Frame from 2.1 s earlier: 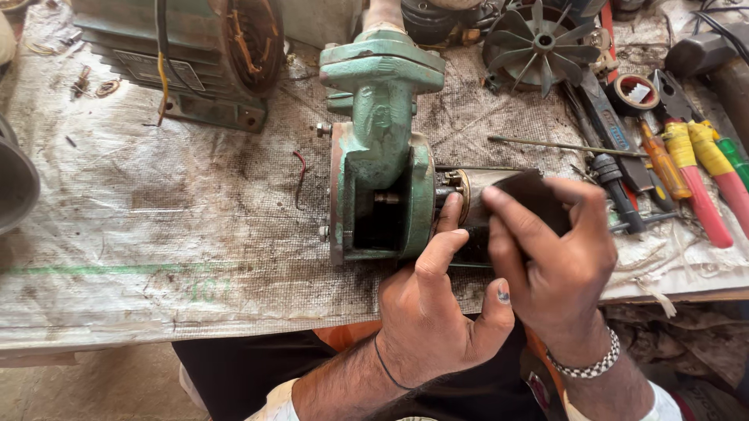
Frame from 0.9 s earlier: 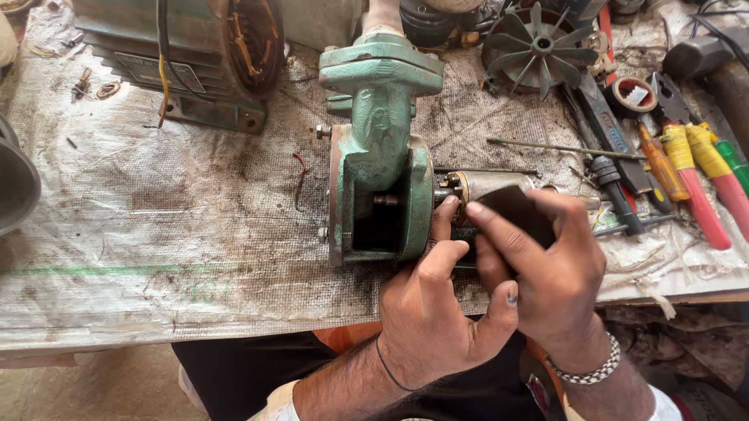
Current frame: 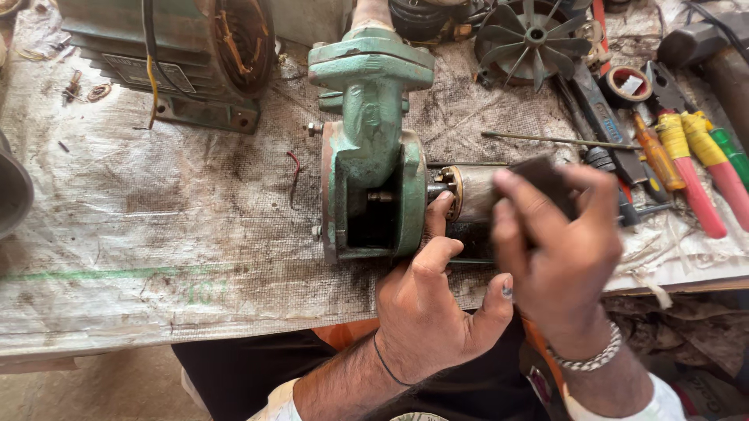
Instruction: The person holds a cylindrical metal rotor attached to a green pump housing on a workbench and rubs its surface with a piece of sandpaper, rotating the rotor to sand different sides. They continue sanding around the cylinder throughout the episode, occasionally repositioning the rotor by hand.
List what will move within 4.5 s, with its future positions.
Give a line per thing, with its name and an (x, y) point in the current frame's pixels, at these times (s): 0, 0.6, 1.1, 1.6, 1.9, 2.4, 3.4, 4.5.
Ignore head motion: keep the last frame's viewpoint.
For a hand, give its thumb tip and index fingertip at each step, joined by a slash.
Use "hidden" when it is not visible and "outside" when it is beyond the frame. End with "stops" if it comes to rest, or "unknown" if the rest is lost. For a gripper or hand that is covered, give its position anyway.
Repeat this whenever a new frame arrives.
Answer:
dark sandpaper piece: (540, 191) (506, 212) (522, 200) (537, 189) (517, 203) (506, 208) (522, 197) (526, 196)
left hand: (503, 277)/(449, 242) (505, 275)/(449, 237) (497, 282)/(449, 247) (495, 280)/(449, 234) (492, 278)/(447, 235) (492, 280)/(447, 234) (493, 276)/(444, 224) (492, 276)/(443, 223)
right hand: (505, 207)/(508, 179) (481, 241)/(474, 206) (492, 215)/(488, 186) (490, 213)/(489, 188) (485, 222)/(479, 192) (481, 233)/(472, 198) (487, 214)/(483, 182) (494, 212)/(491, 185)

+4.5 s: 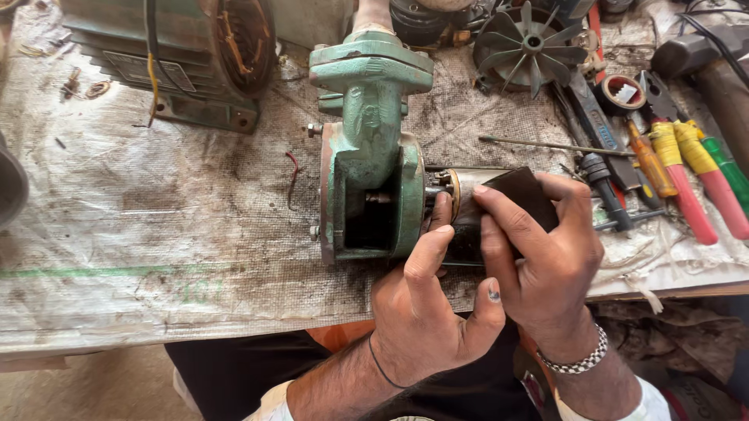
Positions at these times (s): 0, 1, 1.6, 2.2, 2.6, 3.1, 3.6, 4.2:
dark sandpaper piece: (521, 199) (506, 212) (521, 201) (510, 208) (503, 217) (501, 215) (529, 198) (499, 213)
left hand: (487, 278)/(439, 225) (490, 279)/(447, 244) (493, 276)/(448, 232) (493, 278)/(444, 238) (492, 282)/(442, 222) (497, 281)/(438, 209) (496, 286)/(440, 227) (494, 286)/(442, 227)
right hand: (490, 215)/(486, 188) (470, 232)/(468, 205) (480, 226)/(478, 197) (477, 226)/(473, 197) (474, 239)/(470, 209) (473, 236)/(472, 204) (496, 207)/(494, 180) (472, 240)/(466, 205)

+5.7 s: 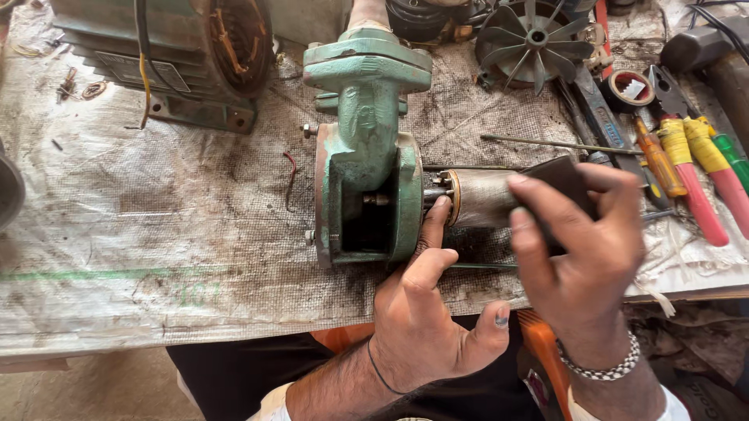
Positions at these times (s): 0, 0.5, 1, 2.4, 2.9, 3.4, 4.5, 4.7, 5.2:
dark sandpaper piece: (557, 191) (525, 201) (532, 197) (519, 203) (507, 212) (511, 207) (510, 219) (509, 219) (508, 202)
left hand: (504, 303)/(439, 255) (500, 304)/(441, 256) (509, 301)/(444, 250) (513, 302)/(450, 243) (508, 298)/(444, 251) (507, 302)/(446, 249) (537, 343)/(436, 229) (534, 333)/(438, 222) (531, 342)/(438, 222)
right hand: (517, 211)/(519, 183) (491, 220)/(490, 189) (492, 216)/(495, 185) (478, 220)/(478, 193) (471, 233)/(468, 205) (473, 227)/(472, 195) (478, 235)/(474, 209) (476, 235)/(474, 207) (467, 223)/(470, 191)

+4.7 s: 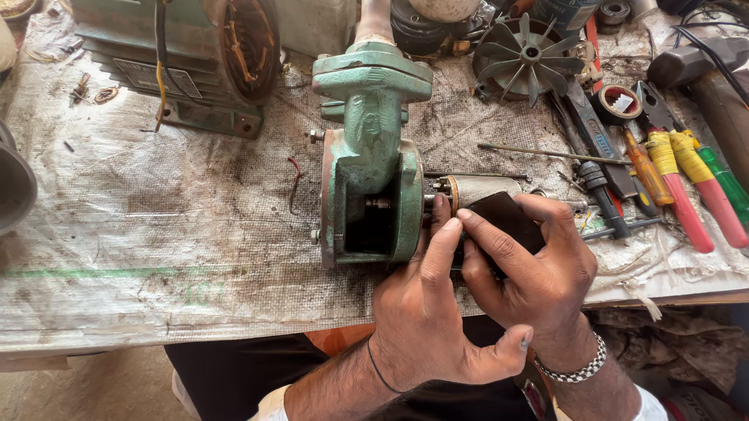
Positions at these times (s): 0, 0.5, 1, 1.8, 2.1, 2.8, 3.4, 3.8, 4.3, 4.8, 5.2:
dark sandpaper piece: (504, 222) (503, 207) (507, 215) (514, 203) (507, 210) (508, 210) (512, 206) (503, 213) (511, 209) (511, 212) (502, 220)
left hand: (528, 331)/(437, 224) (525, 340)/(437, 223) (520, 335)/(438, 227) (507, 317)/(438, 230) (495, 296)/(441, 241) (496, 292)/(447, 230) stops
right hand: (473, 238)/(471, 211) (464, 226)/(467, 196) (470, 231)/(469, 197) (478, 219)/(480, 190) (470, 227)/(469, 198) (470, 226)/(471, 196) (479, 218)/(482, 188) (465, 232)/(467, 201) (472, 220)/(475, 192) (473, 226)/(481, 194) (461, 244)/(478, 198)

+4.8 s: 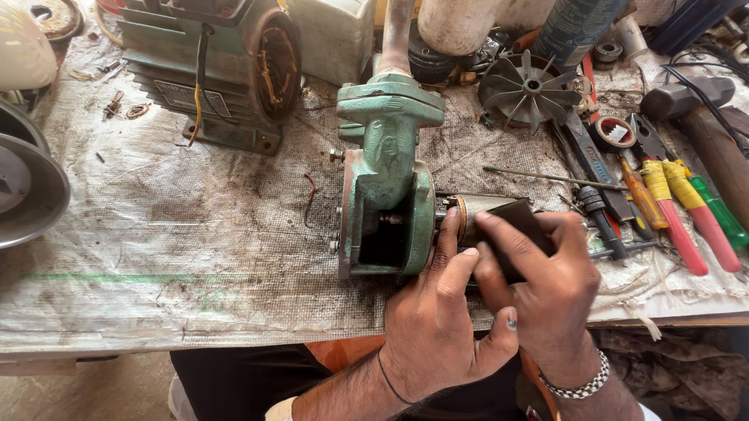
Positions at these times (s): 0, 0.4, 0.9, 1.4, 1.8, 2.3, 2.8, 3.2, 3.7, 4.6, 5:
dark sandpaper piece: (517, 232) (509, 239) (530, 229) (514, 237) (522, 232) (531, 230) (528, 231) (529, 232) (533, 230) (512, 241) (536, 224)
left hand: (506, 303)/(461, 250) (506, 306)/(460, 251) (507, 306)/(459, 250) (493, 309)/(459, 248) (460, 288)/(461, 246) (464, 300)/(462, 246) stops
right hand: (481, 244)/(489, 214) (469, 260)/(486, 217) (486, 242)/(497, 210) (479, 254)/(482, 219) (490, 242)/(499, 210) (496, 239)/(507, 206) (492, 244)/(499, 208) (493, 242)/(500, 210) (496, 241)/(503, 209) (481, 253)/(488, 216) (495, 234)/(503, 203)

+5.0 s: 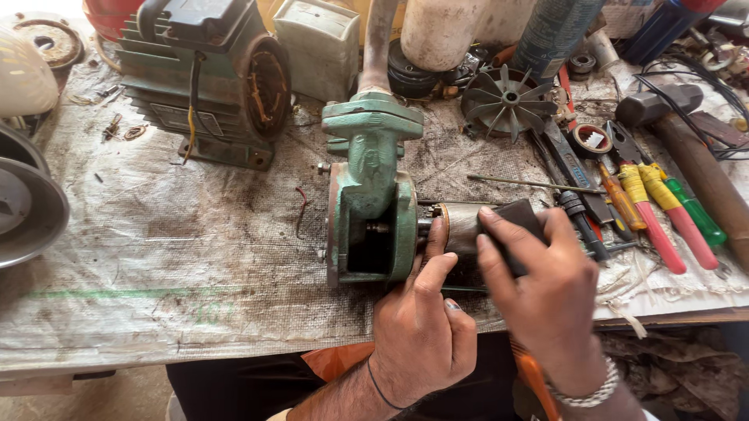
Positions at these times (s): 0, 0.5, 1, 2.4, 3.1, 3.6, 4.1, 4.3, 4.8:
dark sandpaper piece: (515, 229) (522, 230) (517, 236) (510, 238) (516, 231) (511, 235) (499, 241) (496, 244) (512, 236)
right hand: (477, 240)/(482, 210) (485, 243)/(492, 211) (486, 249)/(487, 217) (480, 249)/(487, 215) (483, 243)/(489, 209) (475, 250)/(479, 216) (467, 257)/(470, 224) (468, 263)/(468, 226) (478, 249)/(484, 214)

